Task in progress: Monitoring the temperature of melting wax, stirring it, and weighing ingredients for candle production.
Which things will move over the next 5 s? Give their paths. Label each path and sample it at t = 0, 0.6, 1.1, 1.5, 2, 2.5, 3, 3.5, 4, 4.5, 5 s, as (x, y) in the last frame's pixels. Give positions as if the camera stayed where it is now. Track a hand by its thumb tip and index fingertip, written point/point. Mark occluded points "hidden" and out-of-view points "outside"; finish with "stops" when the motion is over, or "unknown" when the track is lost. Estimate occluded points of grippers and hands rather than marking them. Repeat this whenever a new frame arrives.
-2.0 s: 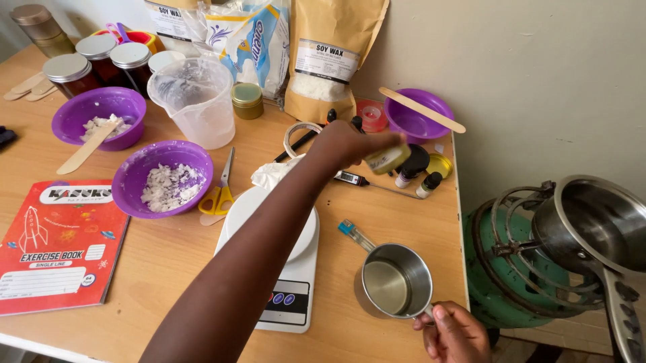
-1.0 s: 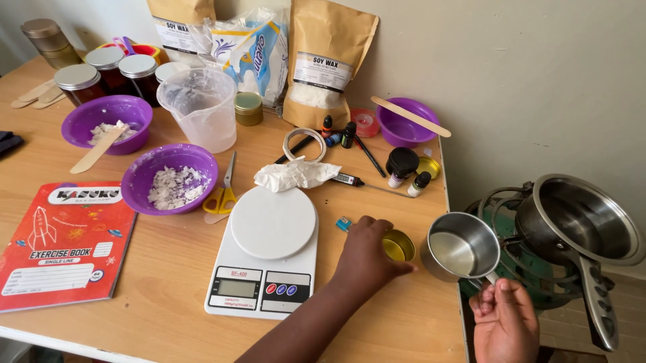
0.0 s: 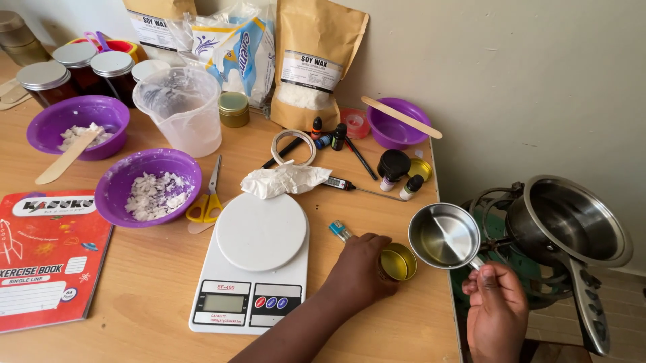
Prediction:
stainless steel mug: (445, 236) (438, 242) (439, 242) (436, 243) (439, 241) (445, 238) (458, 226) (480, 216) (452, 229) (439, 234) (433, 238)
left hand: (395, 287)/(391, 243) (400, 294)/(387, 266) (400, 294)/(388, 265) (399, 297)/(384, 265) (397, 297)/(385, 259) (395, 295)/(390, 237) (394, 293)/(388, 235) (393, 290)/(387, 229) (393, 291)/(387, 231) (393, 294)/(384, 232) (393, 295)/(391, 241)
right hand: (487, 271)/(479, 270) (480, 272)/(472, 269) (472, 276)/(468, 275) (466, 277)/(463, 276) (467, 277)/(468, 278) (469, 280)/(471, 285) (477, 272)/(477, 278) (496, 263)/(493, 281) (469, 274)/(464, 283) (458, 284)/(452, 291) (462, 285)/(450, 292)

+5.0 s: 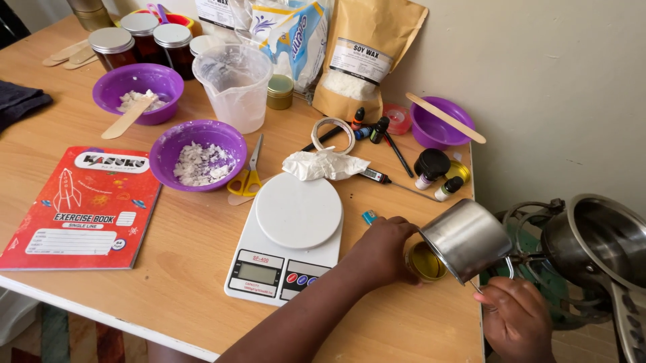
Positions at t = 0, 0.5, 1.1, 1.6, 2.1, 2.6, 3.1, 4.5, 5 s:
stainless steel mug: (466, 240) (468, 241) (465, 243) (466, 243) (463, 246) (476, 245) (463, 250) (498, 234) (418, 200)
left hand: (419, 290)/(422, 238) (418, 286)/(411, 229) (418, 284)/(411, 246) (417, 283)/(413, 247) (420, 284)/(423, 249) (416, 281)/(415, 255) (421, 283)/(418, 253) (423, 287)/(412, 237) (359, 173)/(370, 165)
right hand: (491, 290)/(478, 295) (485, 294)/(478, 298) (480, 294)/(476, 297) (480, 292)/(476, 299) (478, 293)/(476, 303) (494, 293)/(482, 301) (483, 299)/(478, 306) (530, 280)/(532, 289) (464, 220)/(475, 225)

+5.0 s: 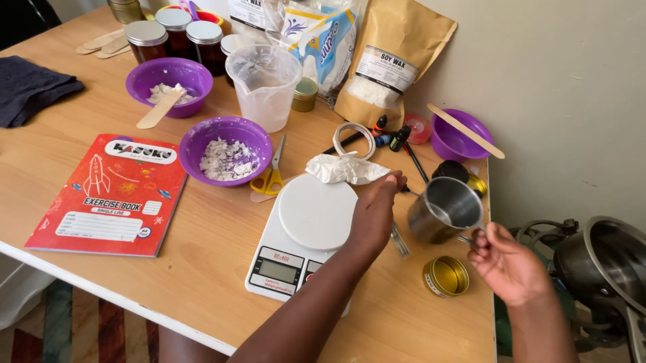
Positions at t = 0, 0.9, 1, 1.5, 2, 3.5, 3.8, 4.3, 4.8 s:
small open gold tin: (446, 276) (446, 276) (446, 276) (448, 278) (451, 281) (451, 281) (451, 279) (454, 281) (472, 272)
stainless steel mug: (446, 210) (406, 191) stops
left hand: (391, 179)/(399, 173) (377, 183)/(365, 154) (405, 197)/(416, 189) (439, 232)/(424, 252) (439, 231)/(422, 251) (440, 219)/(436, 251) (441, 216)/(441, 246) stops
right hand: (485, 234)/(496, 239) (502, 217)/(502, 207) (511, 247)/(519, 238) (438, 299)/(474, 254) (441, 305)/(475, 257) (440, 303)/(478, 270) (440, 299)/(479, 272) (439, 304)/(482, 271) (458, 292)/(504, 270)

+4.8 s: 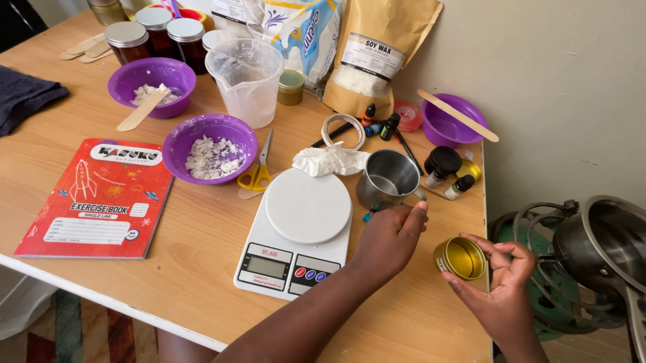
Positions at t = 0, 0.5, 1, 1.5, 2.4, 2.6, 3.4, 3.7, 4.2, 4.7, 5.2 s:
small open gold tin: (461, 258) (447, 266) (454, 263) (453, 263) (447, 264) (458, 260) (457, 261) (449, 264) (452, 263) (448, 258) (449, 258)
left hand: (424, 202)/(427, 231) (424, 202)/(426, 233) (425, 202)/(429, 229) (424, 202)/(429, 233) (423, 201)/(428, 230) (421, 200)/(423, 235) (421, 200)/(424, 232) (421, 198)/(424, 232) (430, 265)/(439, 257) (431, 269)/(445, 224) (438, 276)/(452, 230)
right hand: (447, 279)/(492, 254) (435, 287)/(477, 254) (443, 282)/(488, 252) (441, 283)/(483, 251) (439, 284)/(479, 248) (450, 280)/(493, 247) (447, 282)/(492, 244) (445, 284)/(487, 240) (443, 286)/(486, 243) (441, 282)/(485, 237) (441, 281)/(484, 237)

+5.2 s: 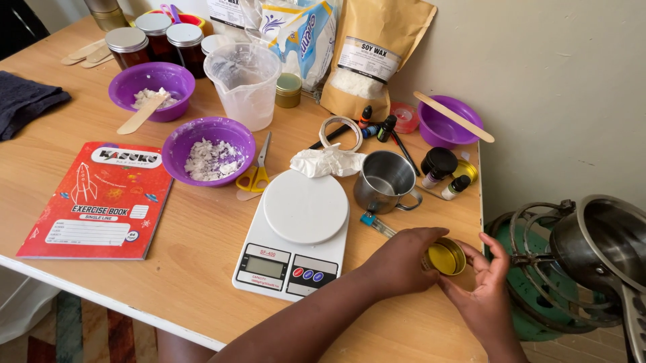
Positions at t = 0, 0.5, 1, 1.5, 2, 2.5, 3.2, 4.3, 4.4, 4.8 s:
small open gold tin: (444, 257) (438, 258) (439, 258) (464, 218) (463, 215) stops
crumpled white tissue: (326, 162) (326, 162) (326, 162) (326, 162) (326, 162) (326, 162) (355, 163) (441, 246) (418, 250) (467, 312)
clear lighter with blue top: (380, 226) (380, 226) (380, 226) (380, 226) (380, 226) (380, 226) (380, 226) (415, 227) (403, 204) (333, 160)
left hand: (433, 275)/(447, 230) (439, 260)/(445, 217) (415, 233)/(422, 212) (427, 231)/(426, 220) (431, 233)/(426, 217) (368, 171)/(391, 183) (344, 188)/(358, 186) (415, 235)/(428, 218) (404, 212)/(413, 191) (338, 163)/(337, 144)
right hand: (436, 280)/(478, 236) (434, 282)/(475, 237) (431, 278)/(475, 238) (462, 236)/(500, 206) (462, 232)/(495, 199) (430, 230)/(431, 221) (439, 259)/(445, 249) (404, 265)/(389, 258) (397, 275)/(376, 250) (435, 327)/(427, 293)

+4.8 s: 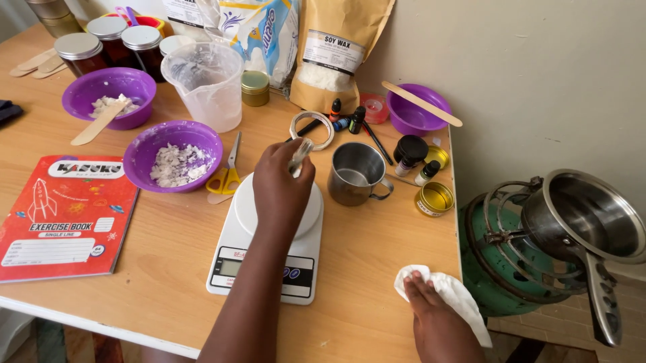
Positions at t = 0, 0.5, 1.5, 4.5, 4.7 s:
crumpled white tissue: (446, 294) (403, 291) (342, 203) (285, 150) (285, 150)
clear lighter with blue top: (300, 156) (278, 154) (278, 154) hidden hidden
left hand: (304, 160)/(302, 140) (340, 178)/(338, 172) (329, 223)/(326, 223) (556, 265)/(586, 280) (575, 288)/(571, 292)
right hand: (418, 312)/(408, 280) (408, 294)/(410, 278) (393, 298)/(404, 272) unknown

